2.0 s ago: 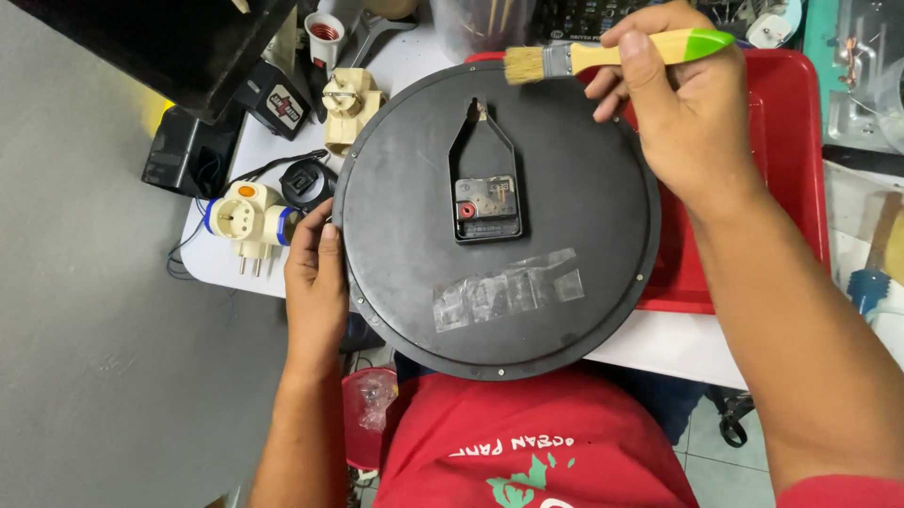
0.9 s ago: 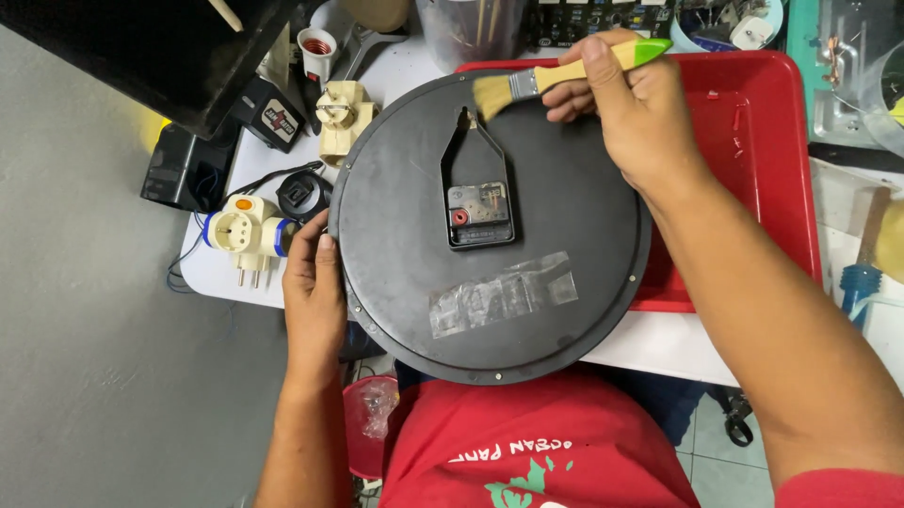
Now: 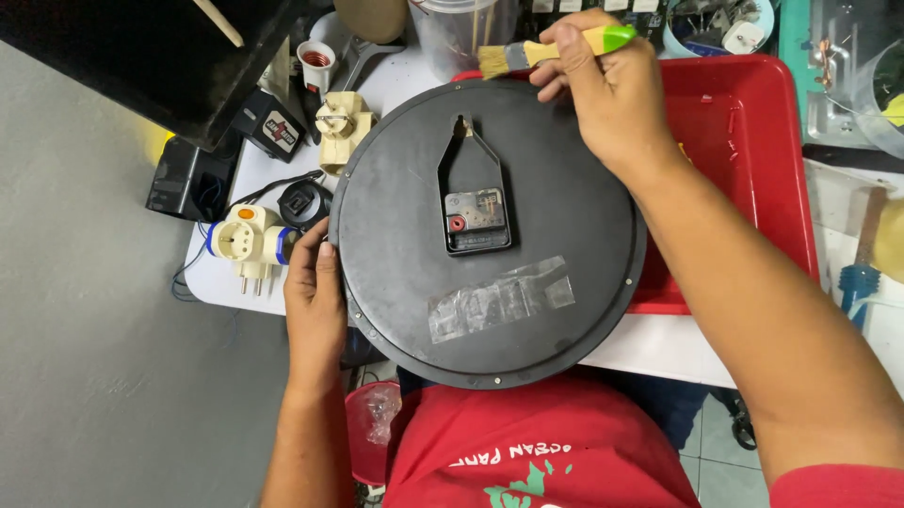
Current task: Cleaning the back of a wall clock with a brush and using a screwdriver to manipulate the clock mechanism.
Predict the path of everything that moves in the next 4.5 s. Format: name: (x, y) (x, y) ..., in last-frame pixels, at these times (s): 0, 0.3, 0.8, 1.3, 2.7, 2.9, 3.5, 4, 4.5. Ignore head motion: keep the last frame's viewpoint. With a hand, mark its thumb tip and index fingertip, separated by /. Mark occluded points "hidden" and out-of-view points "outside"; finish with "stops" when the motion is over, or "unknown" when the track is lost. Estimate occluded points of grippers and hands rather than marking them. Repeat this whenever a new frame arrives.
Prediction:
wooden paintbrush with green tip: (555, 51) (543, 81) (546, 67) (603, 60) (511, 173) (477, 199) (560, 184) (593, 161) (505, 199)
left hand: (325, 245)/(331, 220) (324, 245)/(331, 218) (324, 245)/(330, 220) (325, 245)/(331, 221) (326, 248)/(328, 219) (326, 248)/(328, 219) (324, 252)/(328, 222) (336, 278)/(334, 246) (343, 269)/(339, 250)
right hand: (563, 28)/(543, 44) (554, 40)/(531, 86) (557, 41)/(540, 64) (632, 29)/(600, 44) (552, 193)/(535, 179) (518, 219)/(497, 207) (614, 198)/(599, 173) (640, 182)/(625, 145) (545, 218)/(539, 199)

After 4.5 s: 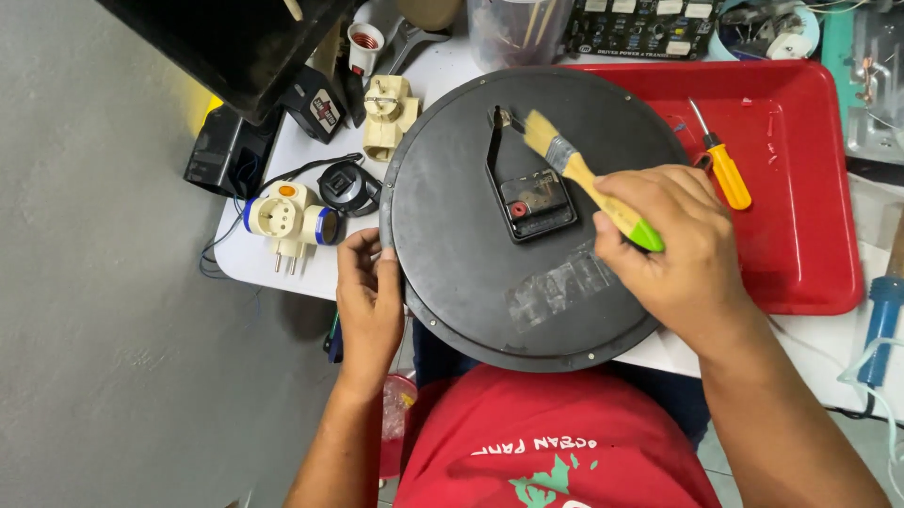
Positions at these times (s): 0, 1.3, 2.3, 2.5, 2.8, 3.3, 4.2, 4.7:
wooden paintbrush with green tip: (592, 182) (736, 138) (774, 190) (771, 197) stops
yellow-handled screwdriver: (719, 155) (719, 155) (719, 155) (728, 156) (803, 153) (574, 171) (524, 168) (518, 159)
right hand: (605, 209)/(600, 190) (766, 162)/(763, 144) (723, 207)/(753, 177) (732, 196)/(759, 182) (811, 161)/(824, 154) (598, 206)/(589, 185) (553, 201)/(543, 186) (539, 185)/(532, 178)

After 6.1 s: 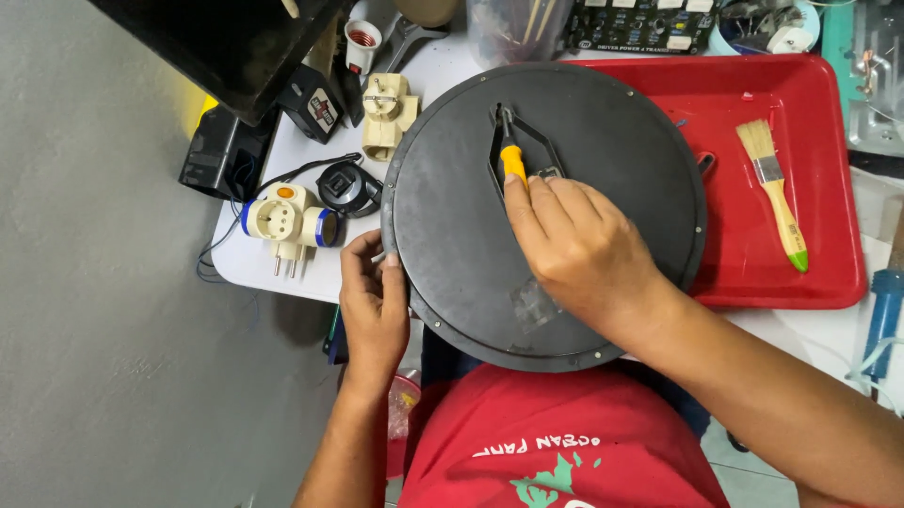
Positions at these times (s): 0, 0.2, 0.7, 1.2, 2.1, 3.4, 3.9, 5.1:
round black wall clock: (544, 217) (544, 218) (543, 218) (544, 216) (544, 218) (575, 218) stops
yellow-handled screwdriver: (513, 162) (515, 171) (517, 177) (520, 161) (525, 171) (636, 174) (560, 168) (543, 179)
left hand: (391, 258)/(384, 235) (392, 258)/(383, 234) (391, 259)/(383, 233) (391, 259)/(383, 233) (391, 259)/(384, 235) (435, 294)/(413, 243) (425, 257)/(391, 213) (417, 259)/(404, 215)
right hand: (529, 190)/(514, 182) (531, 204)/(519, 195) (529, 212)/(522, 203) (533, 192)/(523, 182) (529, 206)/(530, 194) (656, 202)/(688, 186) (585, 199)/(579, 187) (556, 206)/(542, 197)

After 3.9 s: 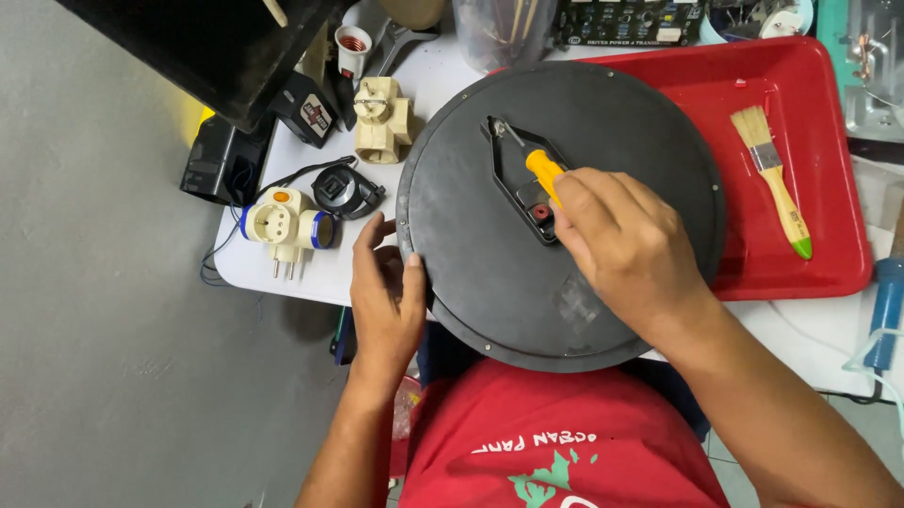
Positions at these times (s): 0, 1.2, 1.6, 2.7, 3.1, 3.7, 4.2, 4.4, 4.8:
yellow-handled screwdriver: (541, 167) (524, 178) (530, 196) (521, 176) (528, 181) (522, 178) (517, 177) (519, 191) (521, 178)
right hand: (567, 196)/(559, 185) (538, 205)/(523, 196) (546, 226)/(527, 210) (526, 197)/(522, 193) (538, 216)/(519, 198) (536, 211)/(516, 193) (532, 212)/(510, 194) (532, 223)/(510, 203) (529, 216)/(512, 194)

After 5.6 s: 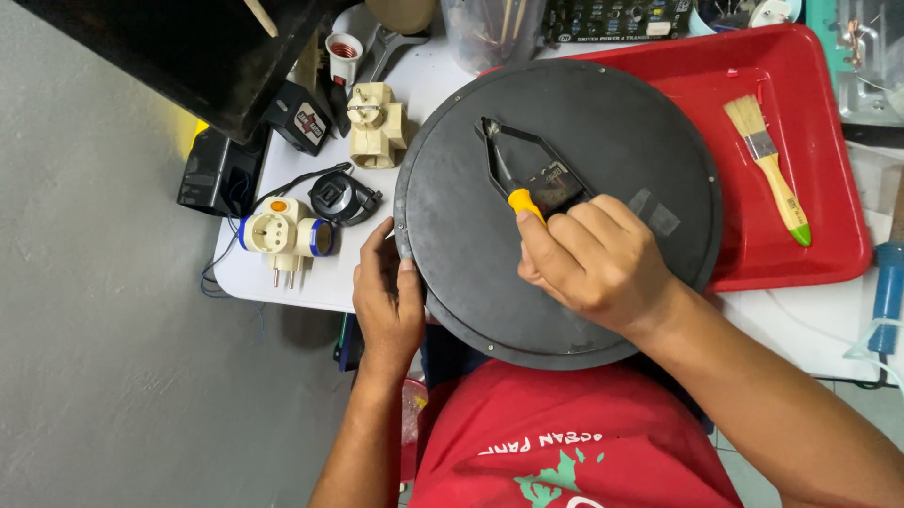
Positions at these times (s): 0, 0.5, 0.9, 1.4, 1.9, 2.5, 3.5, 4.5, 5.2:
yellow-handled screwdriver: (521, 200) (516, 176) (517, 170) (520, 183) (514, 173) (516, 175) (517, 167) (521, 182) (521, 178)
right hand: (534, 236)/(519, 217) (532, 211)/(517, 182) (530, 202)/(515, 176) (534, 213)/(522, 193) (529, 207)/(514, 182) (528, 208)/(516, 183) (528, 197)/(517, 172) (535, 214)/(517, 199) (533, 207)/(516, 192)

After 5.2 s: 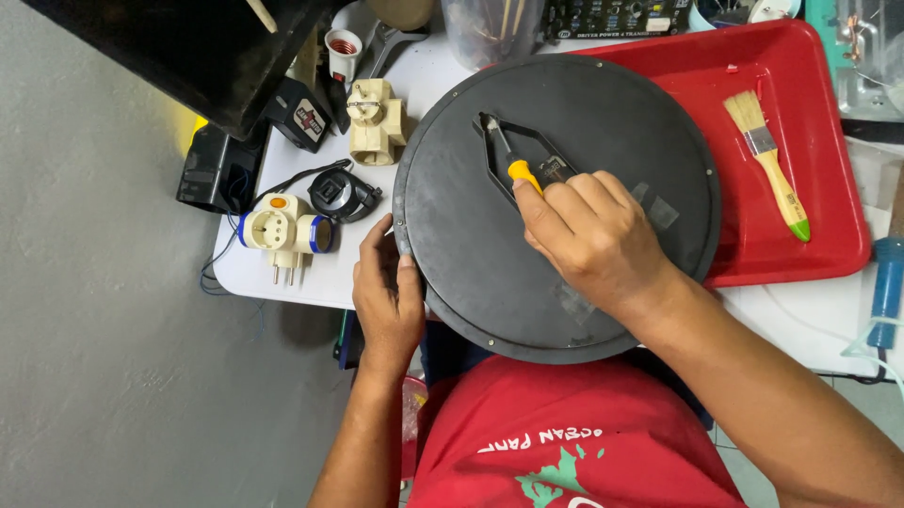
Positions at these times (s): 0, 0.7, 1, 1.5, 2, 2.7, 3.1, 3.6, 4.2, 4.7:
yellow-handled screwdriver: (520, 172) (518, 174) (514, 177) (510, 169) (528, 191) (529, 160) (534, 172) (509, 161) (508, 173) (512, 178)
right hand: (532, 202)/(515, 186) (527, 208)/(511, 190) (527, 208)/(507, 192) (529, 201)/(506, 183) (540, 228)/(529, 206) (531, 188)/(529, 159) (535, 196)/(538, 168) (511, 186)/(507, 165) (505, 198)/(500, 176) (514, 196)/(502, 179)

